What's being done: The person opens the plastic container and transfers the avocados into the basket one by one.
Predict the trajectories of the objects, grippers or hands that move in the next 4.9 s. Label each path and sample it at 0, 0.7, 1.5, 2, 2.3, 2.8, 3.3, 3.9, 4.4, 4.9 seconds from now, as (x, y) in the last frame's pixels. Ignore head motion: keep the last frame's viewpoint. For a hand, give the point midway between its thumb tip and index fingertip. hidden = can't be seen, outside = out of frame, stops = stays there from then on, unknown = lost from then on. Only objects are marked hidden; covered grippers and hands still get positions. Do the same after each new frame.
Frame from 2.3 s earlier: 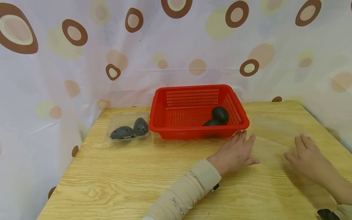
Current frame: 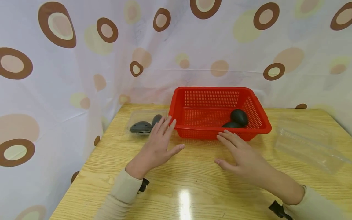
clear plastic clamshell container: (147, 122) (147, 122) (148, 122) (148, 123) (149, 123) (149, 124) (149, 125) (149, 126) (148, 131) (149, 136)
dark green avocado: (157, 121) (157, 121) (157, 121) (157, 121) (157, 121) (157, 121) (160, 125) (160, 127) (160, 130) (161, 134)
dark green avocado: (141, 128) (141, 128) (141, 128) (141, 128) (141, 128) (141, 128) (149, 130) (147, 133) (147, 138) (148, 143)
right hand: (218, 147) (175, 149) (161, 140) (163, 139) (164, 138) (163, 138) (163, 137) (163, 138) (165, 141) (167, 146)

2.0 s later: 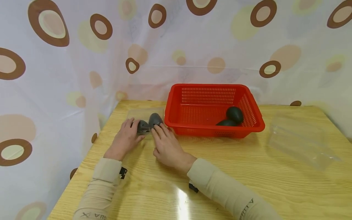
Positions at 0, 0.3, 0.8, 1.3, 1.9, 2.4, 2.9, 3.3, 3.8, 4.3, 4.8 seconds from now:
clear plastic clamshell container: (145, 121) (145, 122) (145, 122) (145, 123) (145, 125) (144, 129) (145, 135) (148, 139) (151, 145) (160, 151) (173, 155)
dark green avocado: (156, 122) (156, 122) (156, 122) (156, 124) (156, 125) (156, 129) (157, 133) (159, 138) (163, 145) (172, 150) (183, 153)
dark green avocado: (142, 126) (142, 126) (142, 126) (144, 130) (143, 133) (143, 138) (144, 143) (145, 149) (149, 155) (156, 161) (170, 165)
left hand: (147, 128) (147, 128) (147, 128) (147, 129) (146, 132) (146, 137) (145, 142) (145, 145) (146, 152) (155, 157) (168, 158)
right hand: (159, 137) (160, 135) (159, 136) (159, 135) (160, 136) (161, 139) (163, 144) (165, 148) (168, 154) (173, 158) (186, 163)

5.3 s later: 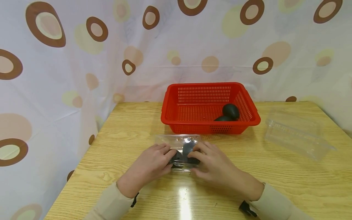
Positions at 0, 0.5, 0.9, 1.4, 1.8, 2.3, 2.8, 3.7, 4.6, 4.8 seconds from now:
clear plastic clamshell container: (178, 152) (186, 151) (189, 150) (190, 151) (190, 151) (191, 151) (192, 150) (191, 146) stops
dark green avocado: (190, 151) (198, 150) (201, 150) (203, 152) (203, 152) (203, 152) (203, 152) (203, 152) (203, 152) (203, 157)
dark green avocado: (175, 158) (185, 158) (187, 158) (182, 160) stops
left hand: (177, 156) (184, 153) (186, 151) (187, 150) (188, 150) (185, 149) (188, 140) (187, 131) (186, 152) (186, 153)
right hand: (193, 161) (200, 156) (204, 148) (210, 147) (207, 145) (210, 146) (206, 147) (207, 151) (211, 151) (207, 152)

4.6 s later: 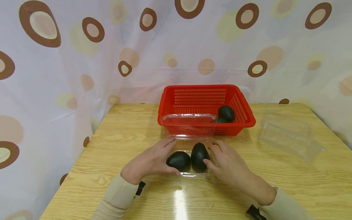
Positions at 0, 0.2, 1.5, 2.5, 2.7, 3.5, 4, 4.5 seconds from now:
dark green avocado: (200, 157) (200, 158) (195, 162) (196, 161) (197, 159) (212, 156) (221, 152) (229, 143)
right hand: (208, 152) (204, 153) (193, 162) (193, 159) (194, 157) (206, 153) (215, 149) (222, 141)

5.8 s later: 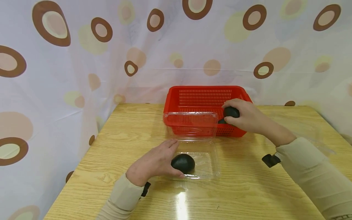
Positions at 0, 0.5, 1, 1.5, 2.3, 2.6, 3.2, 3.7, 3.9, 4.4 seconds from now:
dark green avocado: (232, 113) (220, 108) (209, 107) (204, 110) (197, 116) stops
right hand: (226, 113) (217, 108) (208, 108) (205, 110) (209, 113) (217, 111) (229, 114) (236, 120) (236, 123) (222, 137)

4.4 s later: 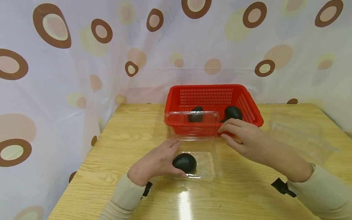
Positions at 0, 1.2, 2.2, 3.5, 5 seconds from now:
dark green avocado: (184, 163) (184, 163) (189, 164) (191, 163) (201, 157)
right hand: (223, 136) (188, 156) (188, 162) (186, 164) (196, 156)

